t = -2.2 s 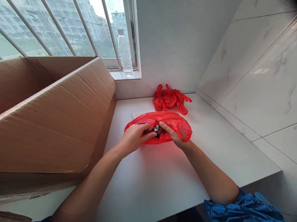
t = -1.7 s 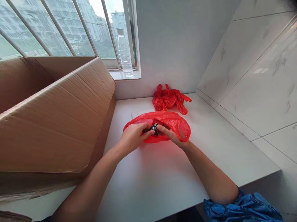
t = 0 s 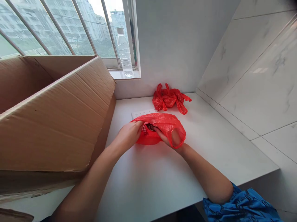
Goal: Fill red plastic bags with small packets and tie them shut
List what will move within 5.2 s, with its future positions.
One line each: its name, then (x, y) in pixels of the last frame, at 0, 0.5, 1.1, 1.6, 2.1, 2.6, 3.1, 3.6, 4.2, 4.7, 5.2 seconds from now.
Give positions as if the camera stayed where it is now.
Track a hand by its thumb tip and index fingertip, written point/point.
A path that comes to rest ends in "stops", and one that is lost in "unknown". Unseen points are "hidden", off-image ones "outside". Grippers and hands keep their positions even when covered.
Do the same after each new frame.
red plastic bag of packets: (161, 128) (161, 127) (160, 127) (160, 128) (159, 128) (159, 129) (156, 129) (156, 121) (147, 122) (146, 125) (145, 124)
small dark red packet: (150, 128) (150, 128) (153, 129) (153, 130) (152, 128) (152, 135) (152, 135) hidden hidden hidden hidden
left hand: (142, 127)/(142, 133) (150, 129)/(152, 123) (149, 132)/(151, 124) (148, 133)/(151, 129) (144, 128)/(148, 122) (139, 131)/(140, 135) (141, 136)/(138, 140) (122, 76)/(117, 67) (145, 97)/(146, 95) (145, 107)/(145, 108) (145, 104)/(144, 99)
right hand: (154, 127)/(152, 123) (155, 126)/(154, 131) (161, 122)/(158, 127) (160, 123)/(158, 127) (159, 124)/(158, 126) (181, 144)/(180, 148) (172, 151)/(177, 148) (196, 67)/(187, 72) (141, 103)/(141, 88) (143, 106)/(138, 101) (157, 92)/(148, 100)

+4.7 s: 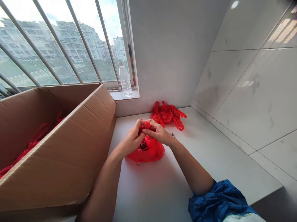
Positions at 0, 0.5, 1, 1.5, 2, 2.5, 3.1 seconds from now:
left hand: (145, 131)/(145, 132) (145, 128)/(144, 122) (147, 132)/(147, 131) (131, 125)/(131, 123) (141, 142)/(136, 129) (145, 145)/(142, 134) (145, 149)/(142, 137)
right hand: (144, 131)/(139, 126) (155, 118)/(148, 124) (149, 135)/(152, 132) (162, 152)/(162, 154) (159, 160)/(158, 133) (146, 155)/(146, 135) (145, 157)/(145, 139)

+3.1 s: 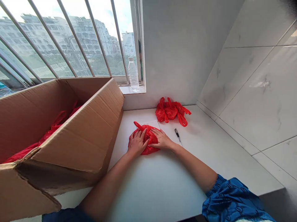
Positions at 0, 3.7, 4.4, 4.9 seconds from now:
knotted red plastic bag: (179, 108) (183, 104) (149, 137) (149, 133)
left hand: (148, 139)/(146, 129) (141, 173)/(143, 176) (141, 139)/(141, 135) (138, 132)/(139, 135)
right hand: (148, 147)/(148, 131) (186, 101)/(186, 102) (165, 129)/(164, 129) (163, 131)/(162, 129)

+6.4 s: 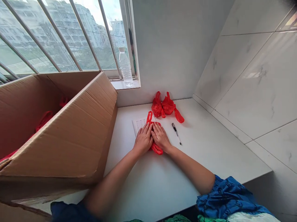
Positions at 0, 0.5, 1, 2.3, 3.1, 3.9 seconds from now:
left hand: (152, 134)/(153, 124) (151, 136)/(152, 125) (151, 136)/(152, 125) (141, 127)/(142, 125) (148, 134)/(146, 129) (150, 133)/(148, 124)
right hand: (152, 131)/(152, 123) (152, 133)/(152, 125) (151, 132)/(151, 124) (161, 131)/(157, 128) (155, 132)/(153, 129) (150, 138)/(150, 127)

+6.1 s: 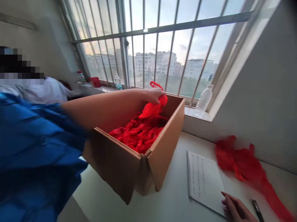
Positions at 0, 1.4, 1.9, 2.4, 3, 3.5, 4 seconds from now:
knotted red plastic bag: (248, 165) (248, 165) (253, 156) outside (228, 180) stops
right hand: (226, 198)/(222, 196) (243, 185)/(235, 182) (259, 166)/(259, 160) outside (269, 186)/(255, 185) (243, 188)/(239, 184) (245, 189)/(234, 178)

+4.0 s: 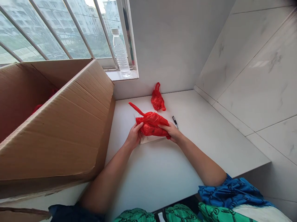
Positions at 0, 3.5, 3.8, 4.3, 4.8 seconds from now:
knotted red plastic bag: (153, 124) (160, 136) (156, 133) stops
left hand: (143, 122)/(145, 121) (152, 129)/(147, 125) (149, 124)/(146, 121) (152, 126)/(150, 123) (146, 123)/(149, 124)

